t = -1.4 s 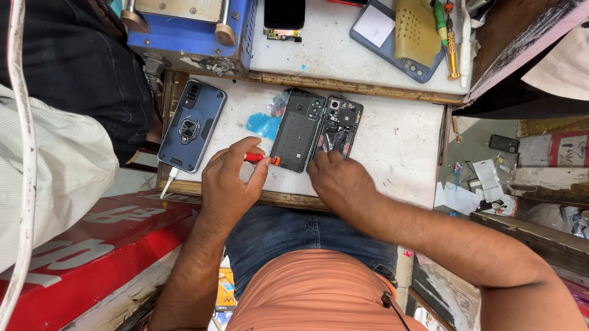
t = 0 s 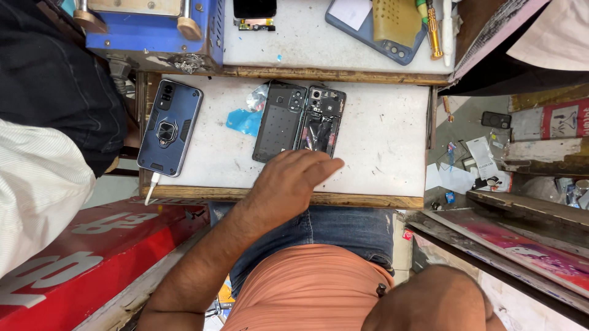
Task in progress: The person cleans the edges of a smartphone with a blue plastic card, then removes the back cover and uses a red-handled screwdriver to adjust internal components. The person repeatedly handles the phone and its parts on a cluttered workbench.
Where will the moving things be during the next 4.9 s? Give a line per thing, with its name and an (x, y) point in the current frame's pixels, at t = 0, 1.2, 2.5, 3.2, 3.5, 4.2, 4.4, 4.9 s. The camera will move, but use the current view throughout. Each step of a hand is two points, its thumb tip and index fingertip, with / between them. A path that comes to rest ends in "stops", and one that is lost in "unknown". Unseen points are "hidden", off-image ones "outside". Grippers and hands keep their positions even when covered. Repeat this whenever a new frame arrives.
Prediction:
red-handled screwdriver: hidden hidden hidden (299, 153) (283, 150) (305, 155) (309, 155) hidden
left hand: (314, 173)/(338, 161) (317, 165)/(333, 149) (325, 163)/(330, 142) (314, 160)/(305, 136) (301, 156)/(286, 131) (319, 161)/(310, 138) (320, 161)/(314, 138) (318, 164)/(323, 143)
right hand: outside (336, 140)/(336, 131) (341, 138)/(338, 131) (336, 136)/(337, 130) (335, 142)/(341, 134) (341, 140)/(340, 135) (339, 142)/(339, 135) (292, 130)/(292, 121)

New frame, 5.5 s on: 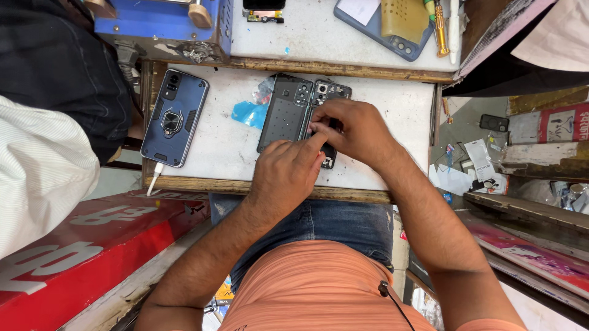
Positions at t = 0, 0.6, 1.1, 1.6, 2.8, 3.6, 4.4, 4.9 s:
red-handled screwdriver: hidden (306, 159) (312, 157) (315, 156) (326, 139) (284, 144) (313, 151) (315, 151)
left hand: (324, 157)/(322, 133) (315, 161)/(307, 141) (317, 159)/(315, 138) (320, 160)/(318, 138) (326, 150)/(341, 133) (300, 148)/(285, 124) (323, 156)/(319, 130) (325, 156)/(320, 132)
right hand: (313, 129)/(316, 118) (306, 118)/(304, 108) (349, 152)/(348, 144) (336, 161)/(334, 151) (333, 165)/(334, 151) (326, 158)/(331, 150) (335, 155)/(331, 148) (333, 156)/(331, 149)

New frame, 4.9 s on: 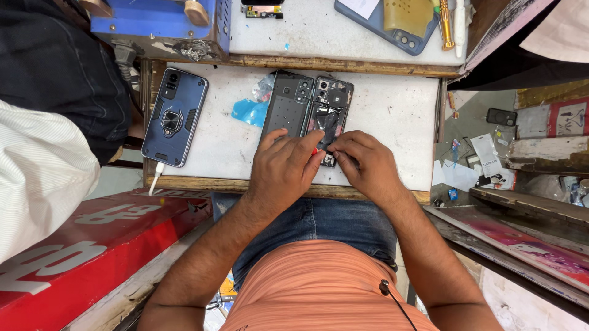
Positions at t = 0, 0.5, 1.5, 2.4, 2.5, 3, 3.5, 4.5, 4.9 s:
red-handled screwdriver: (315, 151) (313, 148) (308, 143) (299, 153) (300, 153) (307, 155) hidden hidden hidden
left hand: (325, 155)/(320, 131) (325, 155)/(326, 132) (320, 145)/(312, 127) (313, 158)/(303, 136) (314, 158)/(306, 136) (320, 159)/(312, 139) (320, 163)/(324, 142) (331, 159)/(320, 155) (320, 168)/(345, 155)
right hand: (334, 155)/(332, 148) (336, 156)/(334, 148) (330, 162)/(331, 148) (364, 119)/(360, 112) (370, 126)/(366, 120) (356, 136)/(353, 128) (353, 137)/(350, 130) (339, 169)/(337, 159) (341, 170)/(342, 158)

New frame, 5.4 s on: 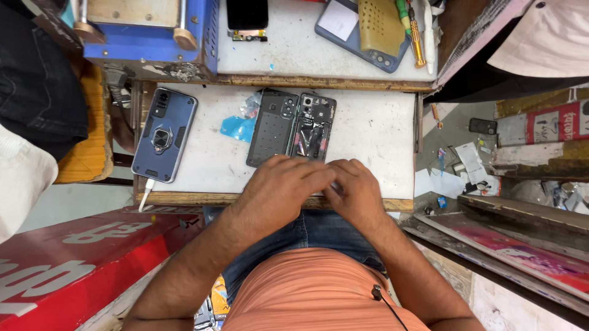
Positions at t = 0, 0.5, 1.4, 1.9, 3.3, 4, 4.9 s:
red-handled screwdriver: hidden (298, 166) (242, 165) (238, 162) (308, 160) hidden hidden
left hand: (313, 185)/(331, 171) (310, 168)/(302, 149) (257, 166)/(240, 150) (255, 163)/(236, 146) (322, 166)/(313, 139) (320, 170)/(328, 162) (336, 166)/(325, 157)
right hand: (325, 185)/(325, 170) (316, 183)/(316, 169) (319, 186)/(313, 173) (313, 173)/(307, 161) (342, 163)/(335, 156) (337, 164)/(333, 156) (335, 169)/(337, 160)

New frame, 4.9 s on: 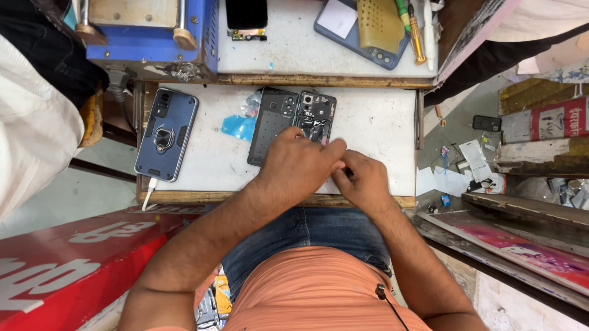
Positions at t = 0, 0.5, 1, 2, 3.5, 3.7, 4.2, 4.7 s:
red-handled screwdriver: hidden hidden hidden (253, 154) hidden (311, 170) (311, 169) hidden
left hand: (337, 165)/(325, 156) (331, 166)/(325, 153) (333, 166)/(326, 156) (267, 151)/(248, 131) (321, 177)/(319, 151) (322, 175)/(316, 148) (323, 173)/(317, 147) (328, 180)/(352, 163)
right hand: (336, 169)/(338, 159) (332, 172)/(332, 162) (330, 176)/(334, 166) (317, 168)/(317, 156) (348, 163)/(338, 155) (345, 162)/(337, 155) (345, 164)/(335, 156) (340, 167)/(337, 160)

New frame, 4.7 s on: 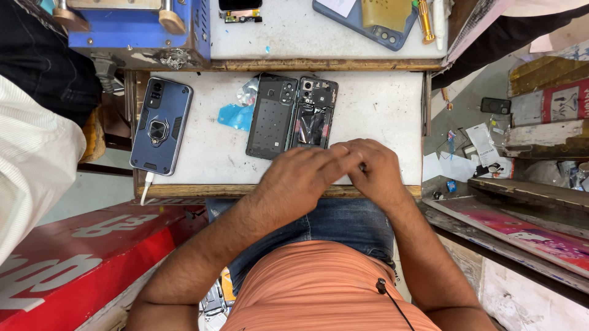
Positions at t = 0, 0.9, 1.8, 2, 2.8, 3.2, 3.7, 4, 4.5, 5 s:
red-handled screwdriver: hidden hidden hidden hidden hidden (289, 145) (219, 137) (217, 134) (221, 114) (221, 114)
left hand: (330, 172)/(355, 154) (331, 174)/(350, 160) (332, 164)/(333, 141) (328, 164)/(336, 151) (336, 160)/(334, 138) (306, 150)/(296, 124) (233, 136)/(199, 112) (231, 129)/(196, 105) (256, 146)/(252, 135) (321, 175)/(318, 153)
right hand: (343, 157)/(340, 149) (335, 171)/(334, 154) (333, 176)/(335, 155) (333, 176)/(335, 157) (331, 170)/(335, 154) (325, 169)/(328, 160) (288, 156)/(287, 137) (264, 139)/(265, 132) (337, 105)/(331, 97) (333, 131)/(325, 122)

